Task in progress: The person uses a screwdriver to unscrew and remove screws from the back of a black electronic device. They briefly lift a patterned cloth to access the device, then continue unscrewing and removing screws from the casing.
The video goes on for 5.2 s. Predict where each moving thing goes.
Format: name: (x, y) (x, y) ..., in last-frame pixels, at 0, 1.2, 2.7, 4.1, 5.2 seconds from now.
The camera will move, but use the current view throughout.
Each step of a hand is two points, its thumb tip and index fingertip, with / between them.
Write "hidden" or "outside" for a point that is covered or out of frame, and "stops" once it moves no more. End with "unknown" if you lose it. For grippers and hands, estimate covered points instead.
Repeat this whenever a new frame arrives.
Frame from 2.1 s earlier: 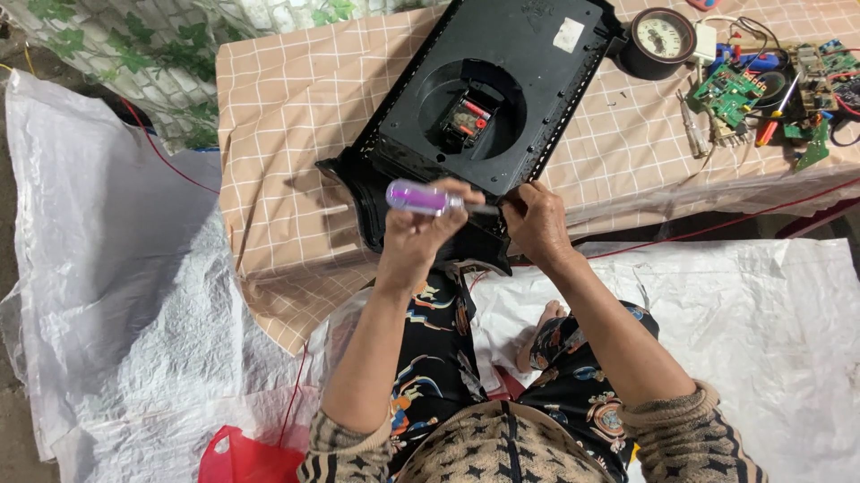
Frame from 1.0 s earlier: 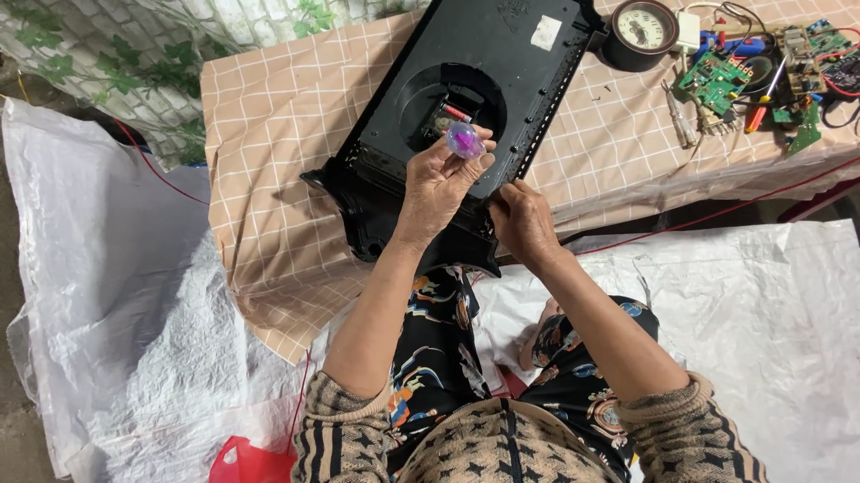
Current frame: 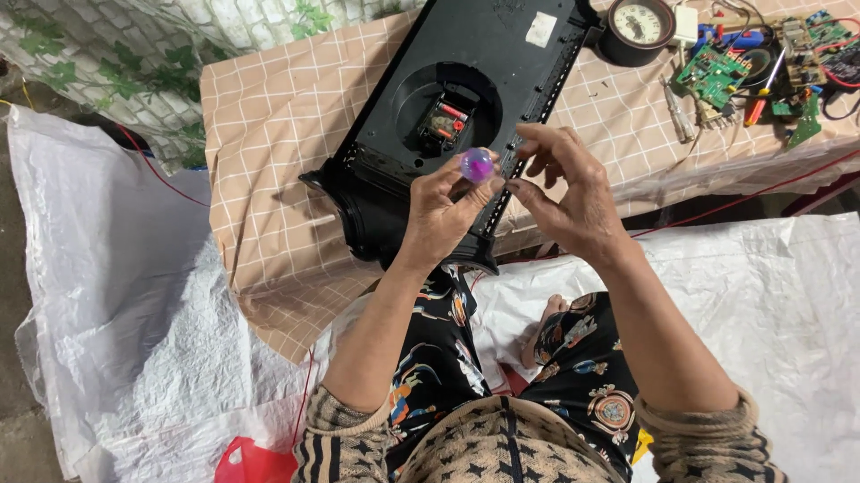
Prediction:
purple-handled screwdriver: (477, 168) (538, 222) (516, 149) (511, 150) (505, 152)
left hand: (504, 180)/(500, 159) (486, 188)/(492, 179) (495, 185)/(495, 181) (503, 180)/(496, 174) (503, 175)/(494, 166)
right hand: (509, 178)/(516, 130) (512, 208)/(516, 206) (511, 149)/(525, 133) (501, 149)/(521, 131) (503, 156)/(511, 130)

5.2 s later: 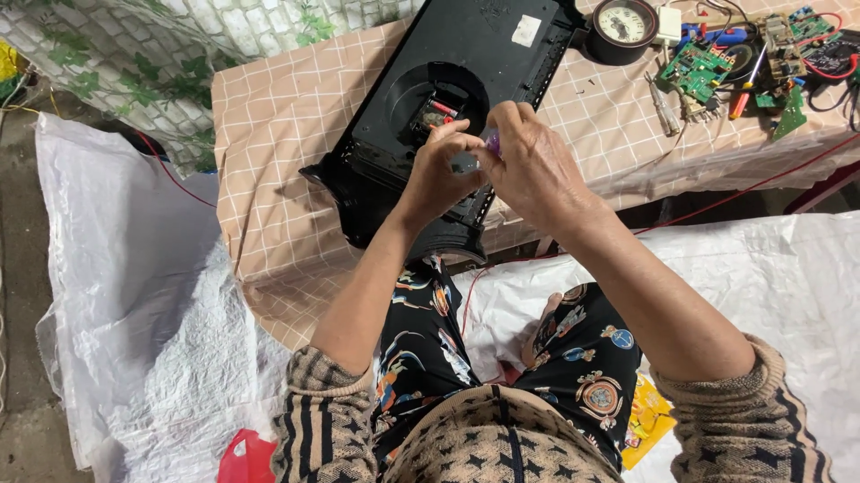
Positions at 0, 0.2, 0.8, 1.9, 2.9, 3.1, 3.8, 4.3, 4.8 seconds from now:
left hand: (488, 169)/(479, 161) (495, 169)/(495, 150) (492, 172)/(492, 160) (495, 170)/(492, 158) (496, 166)/(496, 152) (500, 167)/(496, 155) (495, 164)/(489, 155) (492, 170)/(484, 165) (487, 177)/(485, 167)
right hand: (484, 149)/(492, 124) (485, 157)/(472, 137) (485, 158)/(473, 137) (482, 151)/(483, 127) (480, 148)/(489, 129) (487, 143)/(483, 138) (478, 146)/(489, 126) (488, 143)/(487, 135) (486, 141)/(478, 134)

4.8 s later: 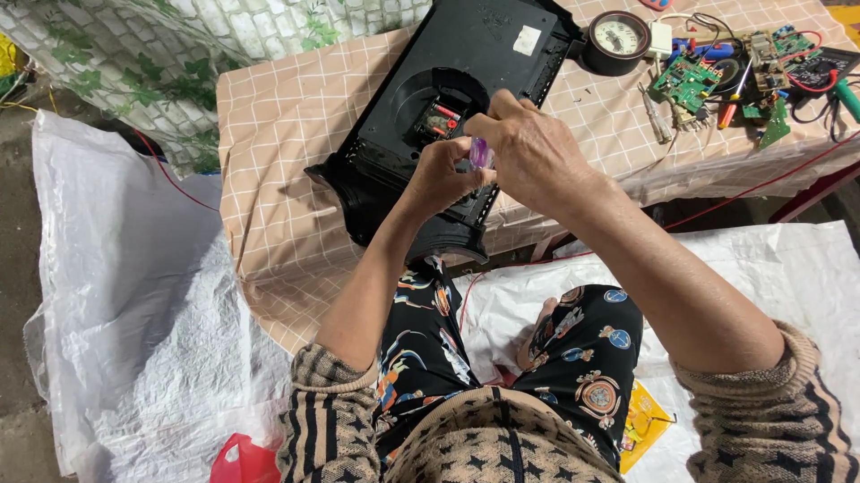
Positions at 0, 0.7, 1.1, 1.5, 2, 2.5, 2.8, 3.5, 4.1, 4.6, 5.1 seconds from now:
right hand: (490, 144)/(483, 137) (492, 142)/(492, 141) (486, 143)/(492, 138) (488, 143)/(491, 137) (489, 145)/(483, 142) (489, 143)/(484, 136) (491, 140)/(477, 138) (486, 138)/(476, 139) (466, 146)/(482, 139) (484, 138)/(481, 139) (486, 138)/(469, 138)

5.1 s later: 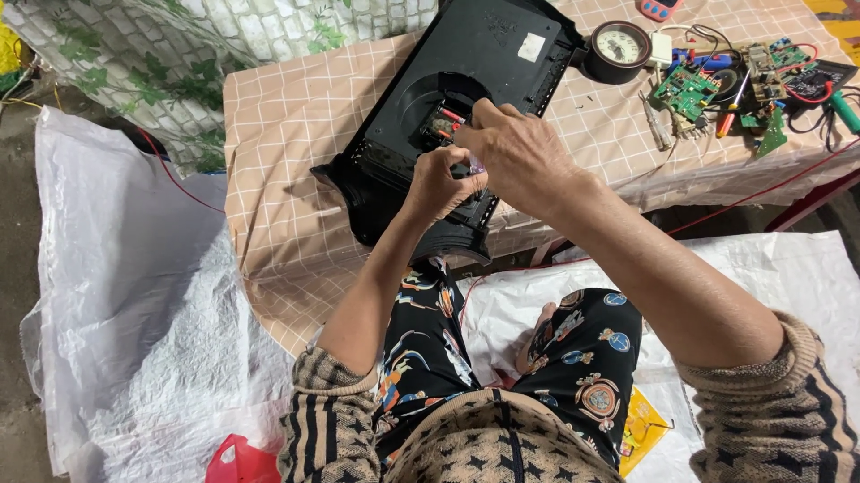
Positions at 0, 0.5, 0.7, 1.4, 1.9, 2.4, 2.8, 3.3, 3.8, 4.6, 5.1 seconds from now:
right hand: (491, 144)/(474, 143) (461, 166)/(482, 140) (484, 149)/(486, 148) (484, 149)/(486, 147) (483, 149)/(487, 146) (489, 151)/(480, 144) (492, 152)/(485, 146) (494, 149)/(496, 149) (496, 148)/(491, 147) (496, 147)/(485, 152) (485, 162)/(471, 144)

